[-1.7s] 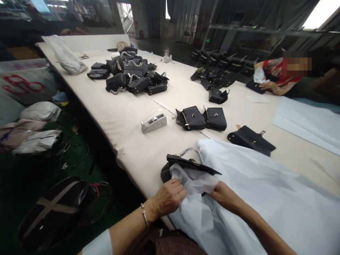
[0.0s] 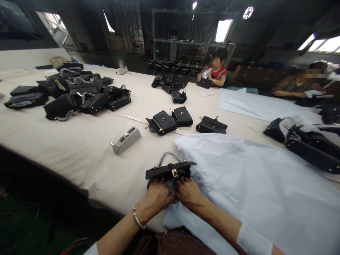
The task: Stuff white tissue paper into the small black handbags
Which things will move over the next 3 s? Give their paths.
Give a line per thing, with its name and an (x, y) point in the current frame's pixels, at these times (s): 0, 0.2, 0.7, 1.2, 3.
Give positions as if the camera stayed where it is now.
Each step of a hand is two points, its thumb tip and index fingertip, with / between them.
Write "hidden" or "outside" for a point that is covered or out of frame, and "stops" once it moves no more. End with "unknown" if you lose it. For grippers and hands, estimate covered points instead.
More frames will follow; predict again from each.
small black handbag with gold clasp: (169, 177) (170, 178) (169, 178) (172, 176) (164, 166)
white tissue paper sheet: (172, 188) (174, 190) (176, 189) (176, 183) (158, 166)
left hand: (173, 197)/(170, 193) (172, 193)/(172, 185) (170, 196)/(167, 193) (172, 196)/(173, 184) unknown
right hand: (176, 191)/(177, 187) (181, 178)/(181, 180) (183, 172)/(179, 171) (186, 173)/(186, 170) (276, 218)/(283, 221)

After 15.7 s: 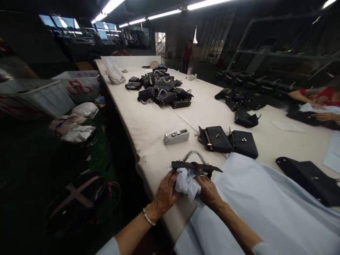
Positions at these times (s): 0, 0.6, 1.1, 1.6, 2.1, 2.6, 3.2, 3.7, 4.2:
small black handbag with gold clasp: (192, 177) (191, 173) (193, 174) (193, 177) (192, 171) (190, 168) (190, 169) (190, 163) (187, 177)
white tissue paper sheet: (188, 183) (194, 176) (197, 179) (197, 181) (200, 174) (198, 162) (199, 168) (200, 158) (191, 159)
left hand: (182, 192)/(175, 171) (189, 174)/(187, 172) (188, 178)/(190, 175) (188, 185)/(187, 185) (187, 183)/(185, 179) (192, 185)/(193, 169) (191, 185)/(192, 168) (190, 174)/(189, 163) (188, 171)/(184, 167)
right hand: (201, 186)/(192, 177) (197, 167)/(191, 163) (203, 178)/(199, 171) (208, 179)/(205, 175) (196, 191)/(194, 185) (192, 180)/(193, 176) (201, 163)/(197, 162) (199, 175)/(201, 167) (195, 168)/(196, 171)

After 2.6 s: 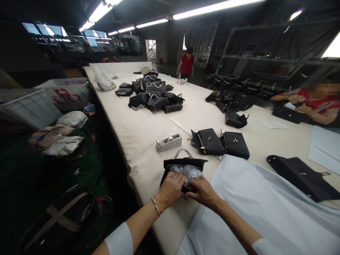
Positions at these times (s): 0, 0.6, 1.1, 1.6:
small black handbag with gold clasp: (182, 178) (183, 178) (183, 172) (180, 187)
white tissue paper sheet: (187, 174) (189, 180) (190, 168) (181, 169)
left hand: (187, 195)/(187, 177) (187, 195)/(187, 176) (185, 183)/(184, 171) (183, 180)/(179, 176)
right hand: (186, 190)/(188, 185) (195, 170)/(191, 168) (194, 184)/(195, 175) (190, 176)/(192, 179)

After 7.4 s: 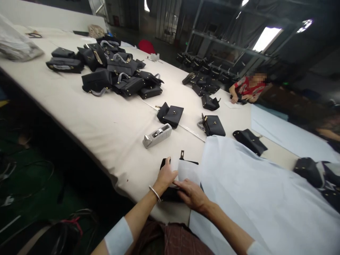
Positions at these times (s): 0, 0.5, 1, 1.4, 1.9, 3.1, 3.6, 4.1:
small black handbag with gold clasp: (178, 184) (183, 187) (184, 187) (185, 185) stops
small white protective sheet: (186, 172) (186, 178) (190, 183) (188, 185) (188, 181) (193, 190) (195, 191) (192, 189)
left hand: (176, 171)/(170, 158) (178, 173)/(175, 165) (180, 169)/(170, 162) (173, 177)/(173, 167) (174, 177)/(174, 169) (188, 186)/(188, 186) (182, 184)/(183, 184) (179, 183)/(179, 185)
right hand: (181, 190)/(175, 181) (191, 173)/(198, 163) (194, 179)/(195, 167) (198, 178)/(194, 177) (204, 172)/(209, 161) (196, 187)/(195, 188) (208, 188)/(209, 189) (195, 187)/(194, 186)

